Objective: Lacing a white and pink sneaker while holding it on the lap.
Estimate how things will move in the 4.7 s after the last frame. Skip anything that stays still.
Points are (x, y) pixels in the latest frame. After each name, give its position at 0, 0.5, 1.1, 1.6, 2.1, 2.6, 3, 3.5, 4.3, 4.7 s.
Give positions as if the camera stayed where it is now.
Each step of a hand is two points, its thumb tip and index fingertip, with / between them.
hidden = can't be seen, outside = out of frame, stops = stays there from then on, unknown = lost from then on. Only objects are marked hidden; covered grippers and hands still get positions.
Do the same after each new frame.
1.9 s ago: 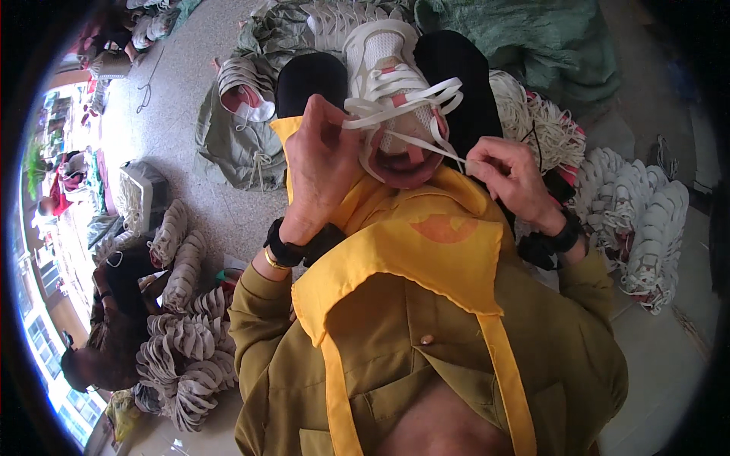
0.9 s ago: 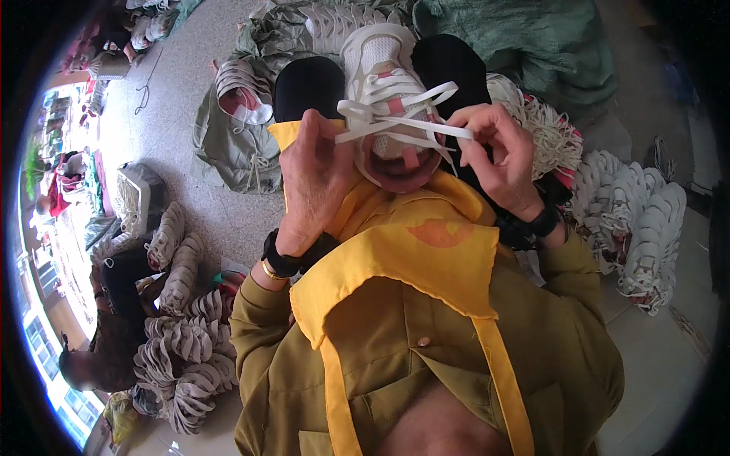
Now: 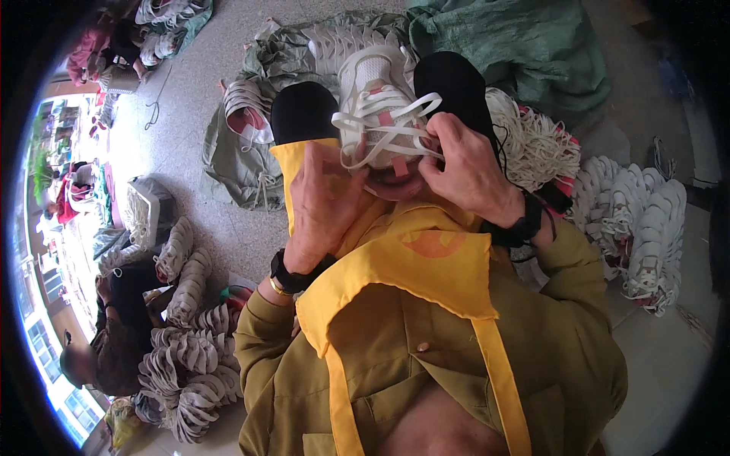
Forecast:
white and pink sneaker upper: (382, 121) (359, 108) (299, 112) (243, 82) (370, 115) (385, 104) hidden hidden hidden hidden
white and pink sneaker upper: hidden hidden (383, 119) (498, 80) (535, 38) (467, 64) (387, 119) (386, 116) (390, 118) (382, 120)
flat white shoelace: (387, 125) (343, 113) (260, 81) (198, 48) (337, 117) (380, 103) hidden hidden hidden hidden
left hand: (363, 171)/(340, 159) (383, 188)/(354, 165) (302, 160)/(276, 154) (225, 128)/(215, 107) (382, 194)/(369, 176) (398, 180)/(423, 148) (364, 169)/(354, 145) (370, 162)/(345, 137) (375, 171)/(357, 151) (362, 176)/(344, 160)
right hand: (428, 155)/(433, 132) (391, 119)/(395, 93) (421, 182)/(413, 169) (600, 88)/(578, 67) (600, 86)/(579, 76) (519, 111)/(511, 92) (429, 192)/(435, 169) (435, 175)/(443, 161) (442, 161)/(445, 142) (426, 169)/(433, 151)

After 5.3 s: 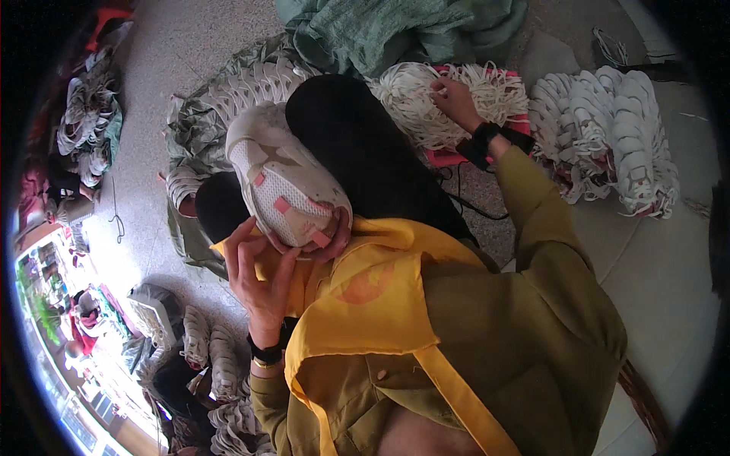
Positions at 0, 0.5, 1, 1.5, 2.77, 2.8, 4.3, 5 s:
flat white shoelace: hidden hidden (377, 55) (298, 223) (306, 175) (301, 182) (280, 156) (276, 159)
left hand: (293, 249)/(266, 244) (298, 253)/(266, 247) (278, 245)/(258, 239) (286, 233)/(291, 239) (267, 221)/(274, 226) (272, 219)/(279, 224) (272, 167)/(257, 173) (275, 169)/(257, 175)
right hand: (431, 93)/(433, 86) (425, 80)/(428, 83) (391, 56)/(379, 56) (312, 220)/(310, 215) (349, 128)/(329, 110) (330, 153)/(305, 135) (287, 147)/(290, 141) (284, 146)/(284, 142)

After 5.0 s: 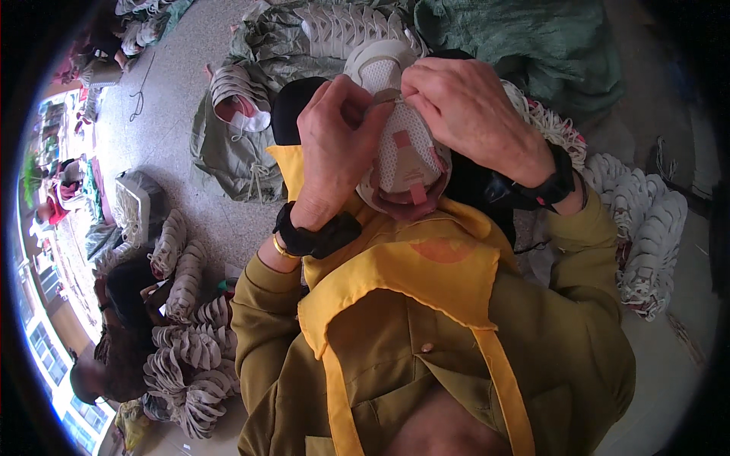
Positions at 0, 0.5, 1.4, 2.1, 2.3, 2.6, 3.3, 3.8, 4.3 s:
flat white shoelace: (397, 99) (400, 96) (391, 99) (378, 104) (376, 103) (380, 98) (361, 109) (369, 107) (374, 107)
left hand: (385, 108)/(364, 104) (385, 104)/(365, 104) (383, 106)/(364, 104) (370, 114)/(361, 108) (371, 113)/(363, 107) (373, 106)/(370, 102) (245, 166)/(242, 167) (299, 141)/(295, 138) (310, 143)/(305, 140)
right hand: (417, 92)/(419, 89) (412, 88)/(421, 84) (403, 94)/(405, 89) (399, 107)/(396, 96) (400, 103)/(396, 92) (398, 103)/(395, 91) (435, 103)/(428, 88) (442, 102)/(438, 95) (450, 106)/(451, 98)

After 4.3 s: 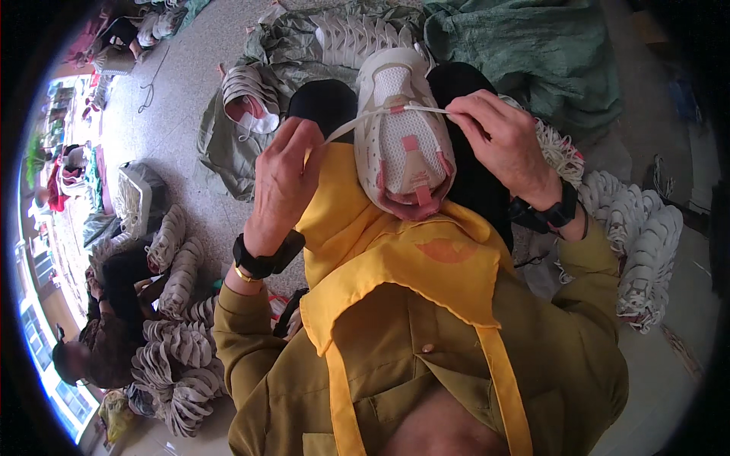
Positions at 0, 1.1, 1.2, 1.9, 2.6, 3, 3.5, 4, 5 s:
left hand: (322, 141)/(317, 138) (234, 166)/(231, 170) (223, 172)/(221, 176) (145, 235)/(148, 237) (156, 241)/(157, 243) (153, 247)/(154, 249) (128, 253)/(127, 254) (115, 222)/(116, 222) (331, 143)/(325, 144)
right hand: (456, 114)/(457, 107) (516, 113)/(517, 105) (523, 114)/(524, 106) (609, 132)/(606, 124) (627, 154)/(625, 148) (627, 154)/(625, 150) (634, 134)/(630, 133) (640, 115)/(635, 116) (439, 91)/(434, 77)

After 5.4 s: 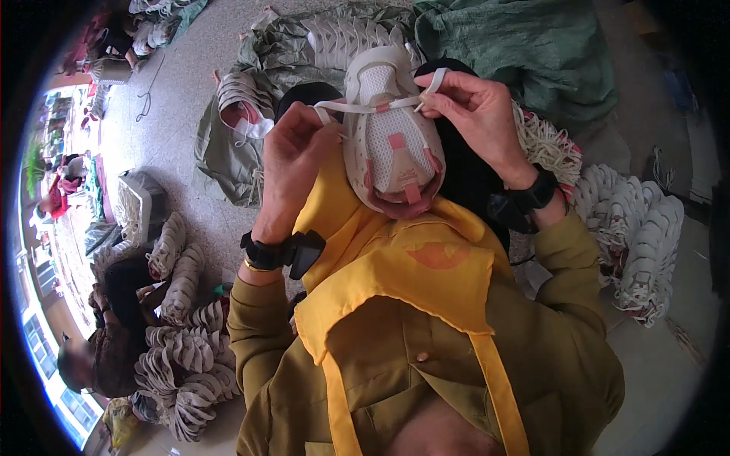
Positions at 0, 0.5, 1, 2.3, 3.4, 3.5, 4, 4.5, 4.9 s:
flat white shoelace: (381, 107) (382, 108) (377, 111) (379, 107) (392, 107) (393, 108) (397, 113) (396, 117) (386, 115)
left hand: (335, 129)/(329, 128) (335, 123)/(331, 121) (336, 109)/(331, 114) (362, 110)/(357, 106) (395, 120)/(360, 105) (398, 120)/(363, 101) (396, 123)/(370, 105) (397, 128)/(371, 110) (382, 132)/(363, 110)
right hand: (427, 94)/(417, 79) (418, 88)/(413, 80) (403, 97)/(409, 89) (407, 97)/(411, 85) (420, 112)/(416, 100) (424, 109)/(417, 99) (430, 118)/(426, 108) (428, 135)/(421, 125) (418, 124)/(417, 118)

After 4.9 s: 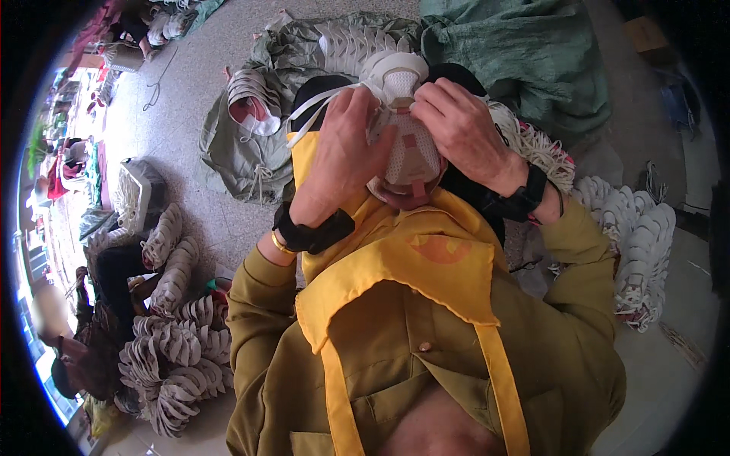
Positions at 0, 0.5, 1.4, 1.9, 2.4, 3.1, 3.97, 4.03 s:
flat white shoelace: (395, 108) (388, 110) (398, 114) (421, 119) (424, 92) (412, 78) (418, 87) (424, 89)
left hand: (390, 124)/(373, 103) (380, 121)/(379, 103) (379, 115)/(372, 112) (411, 145)/(416, 125) (413, 101)/(409, 100) (399, 83)/(398, 89) (411, 120)/(396, 85) (410, 124)/(399, 84)
right hand: (423, 118)/(423, 112) (398, 125)/(396, 115) (420, 131)/(426, 126) (479, 153)/(484, 152) (448, 58)/(438, 50) (428, 73)/(414, 60) (427, 56)/(422, 63) (427, 54)/(424, 63)

